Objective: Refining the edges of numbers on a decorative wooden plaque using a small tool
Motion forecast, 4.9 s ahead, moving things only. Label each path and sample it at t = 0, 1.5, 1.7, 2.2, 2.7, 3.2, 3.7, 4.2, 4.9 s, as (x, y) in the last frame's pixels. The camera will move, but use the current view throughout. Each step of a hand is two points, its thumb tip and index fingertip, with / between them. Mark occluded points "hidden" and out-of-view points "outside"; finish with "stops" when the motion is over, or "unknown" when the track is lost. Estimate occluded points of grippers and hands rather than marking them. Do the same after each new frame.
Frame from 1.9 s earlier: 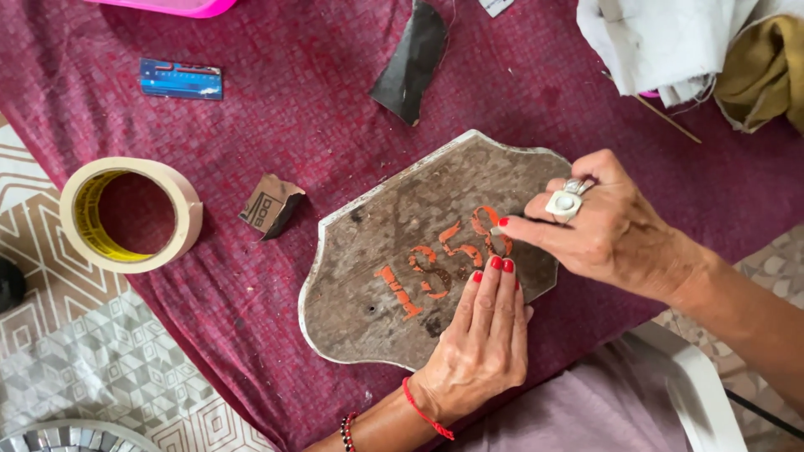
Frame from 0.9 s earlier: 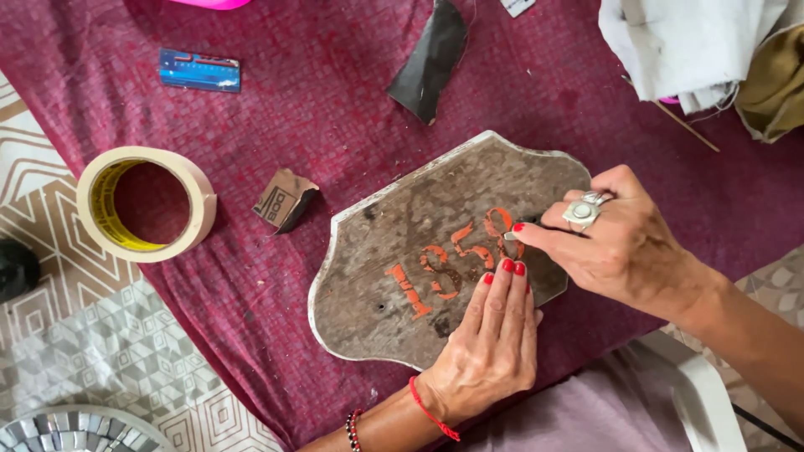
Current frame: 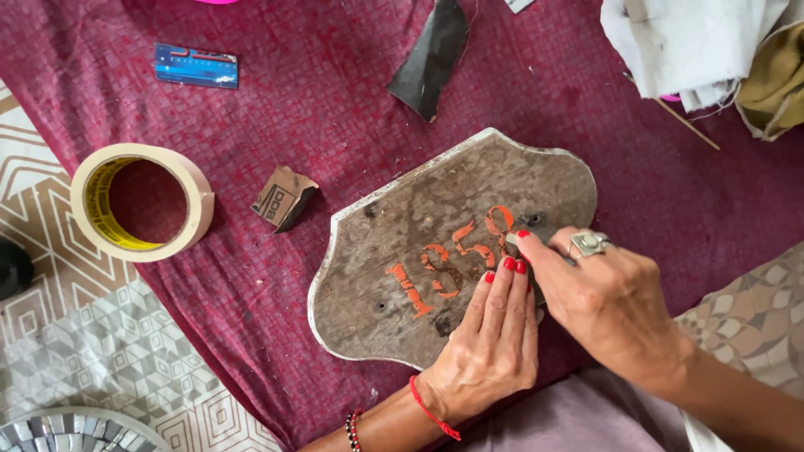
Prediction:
small white-handled metal scraping tool: (516, 242) (510, 232) (513, 242) (510, 237) (614, 232) (618, 243) (647, 172) (527, 148) (522, 170)
left hand: (540, 319)/(530, 285) (528, 328)/(531, 291) (529, 329)/(534, 287) (530, 328)/(532, 286) (573, 345)/(536, 241) (573, 323)/(526, 221) (510, 248)/(452, 167) (568, 323)/(562, 284) (544, 322)/(555, 285)
right hand: (539, 247)/(520, 239) (524, 242)/(509, 233) (534, 255)/(517, 238) (533, 246)/(514, 234) (613, 233)/(606, 194) (616, 250)/(601, 231) (644, 179)/(609, 187) (515, 165)/(534, 74) (508, 180)/(527, 138)

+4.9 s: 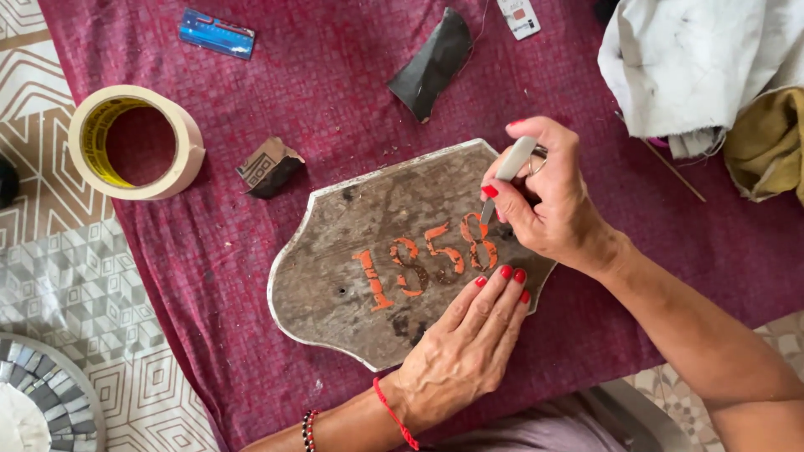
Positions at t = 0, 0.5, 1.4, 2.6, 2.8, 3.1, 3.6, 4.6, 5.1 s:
small white-handled metal scraping tool: (506, 175) (550, 148) (507, 155) (496, 176) (508, 165) (507, 169) (508, 168) (512, 170) (520, 163)
right hand: (493, 184)/(514, 141) (553, 145)/(530, 109) (491, 172)/(504, 163) (481, 181)/(491, 176) (491, 172)/(503, 172) (491, 174)/(501, 170) (490, 174)/(501, 170) (493, 177)/(500, 172) (500, 175)/(507, 169)

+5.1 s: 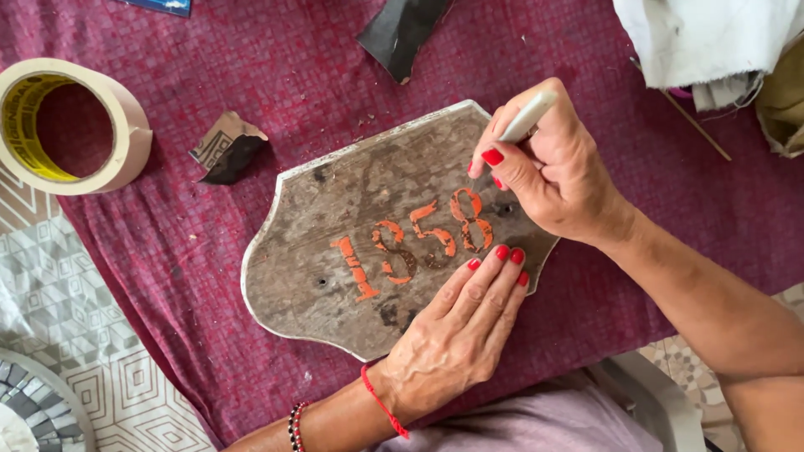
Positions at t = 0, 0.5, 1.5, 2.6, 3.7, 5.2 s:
small white-handled metal scraping tool: (515, 131) (556, 95) (555, 89) (509, 260) (492, 238) (500, 231)
left hand: (505, 323)/(525, 280) (541, 329)/(527, 260) (432, 298)/(346, 198) (532, 349)/(517, 292) (497, 339)/(515, 287) (509, 346)/(517, 289)
right hand: (492, 145)/(501, 138) (539, 96)/(549, 94) (618, 85)/(539, 79) (523, 279)/(514, 260) (502, 266)/(493, 240) (512, 263)/(501, 235)

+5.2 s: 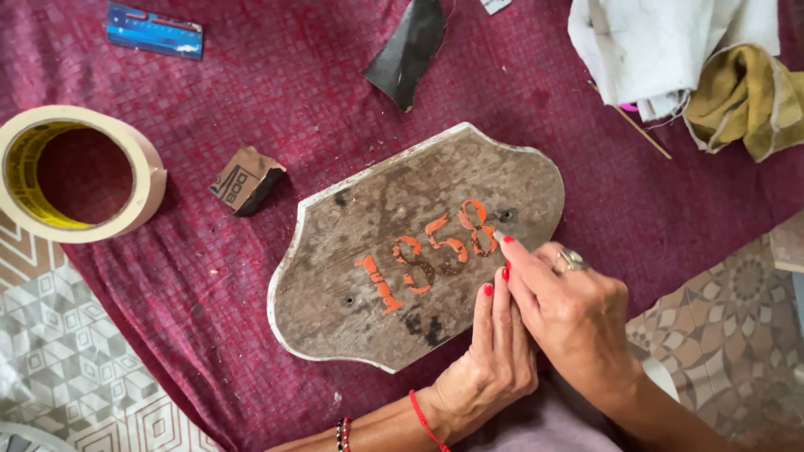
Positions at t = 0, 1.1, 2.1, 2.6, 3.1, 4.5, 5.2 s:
right hand: (515, 265)/(503, 241) (514, 258)/(498, 238) (518, 268)/(505, 249) (519, 276)/(508, 254) (520, 273)/(508, 255) (511, 272)/(510, 254) (523, 265)/(515, 256)

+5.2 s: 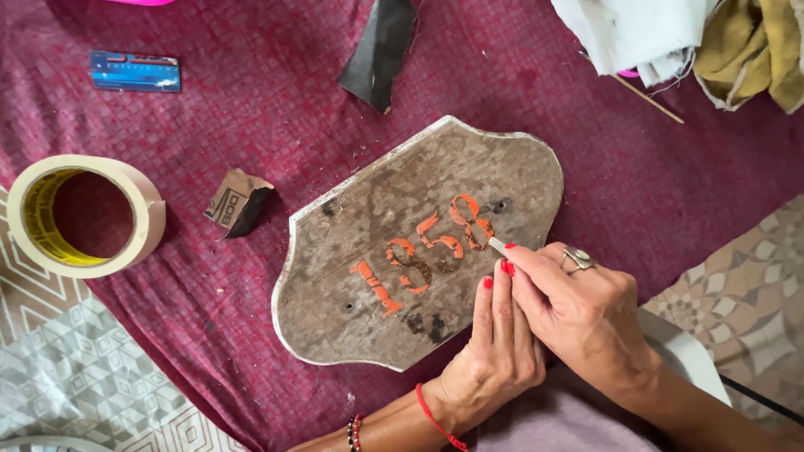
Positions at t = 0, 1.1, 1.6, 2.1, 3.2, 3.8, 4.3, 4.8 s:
small white-handled metal scraping tool: (499, 246) (484, 218) (491, 232) (494, 237) (493, 235) stops
right hand: (516, 258)/(508, 250) (502, 233)/(491, 226) (507, 252)/(500, 238) (510, 259)/(501, 242) (509, 257)/(498, 240) (507, 256)/(499, 237) (512, 253)/(500, 237) (511, 251)/(497, 231)

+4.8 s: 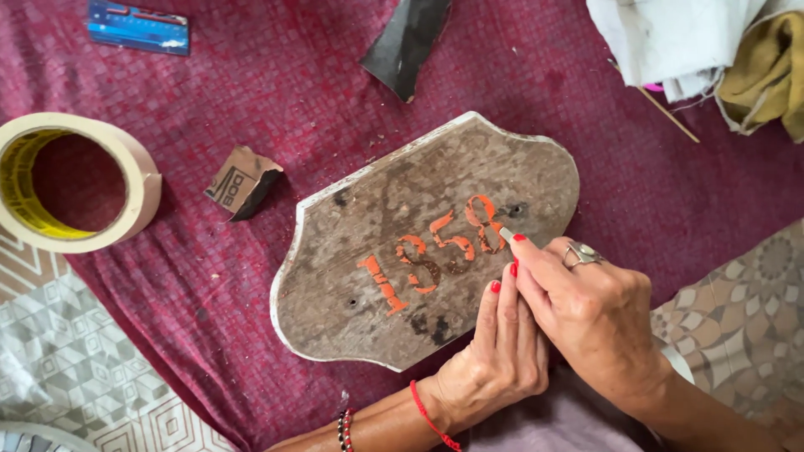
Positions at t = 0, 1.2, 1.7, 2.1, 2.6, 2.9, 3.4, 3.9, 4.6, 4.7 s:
right hand: (524, 258)/(512, 236) (524, 255)/(513, 238) (527, 258)/(515, 241) (523, 252)/(512, 242) (523, 262)/(513, 247) (523, 259)/(514, 247) (521, 257)/(510, 242) (529, 269)/(523, 257) stops

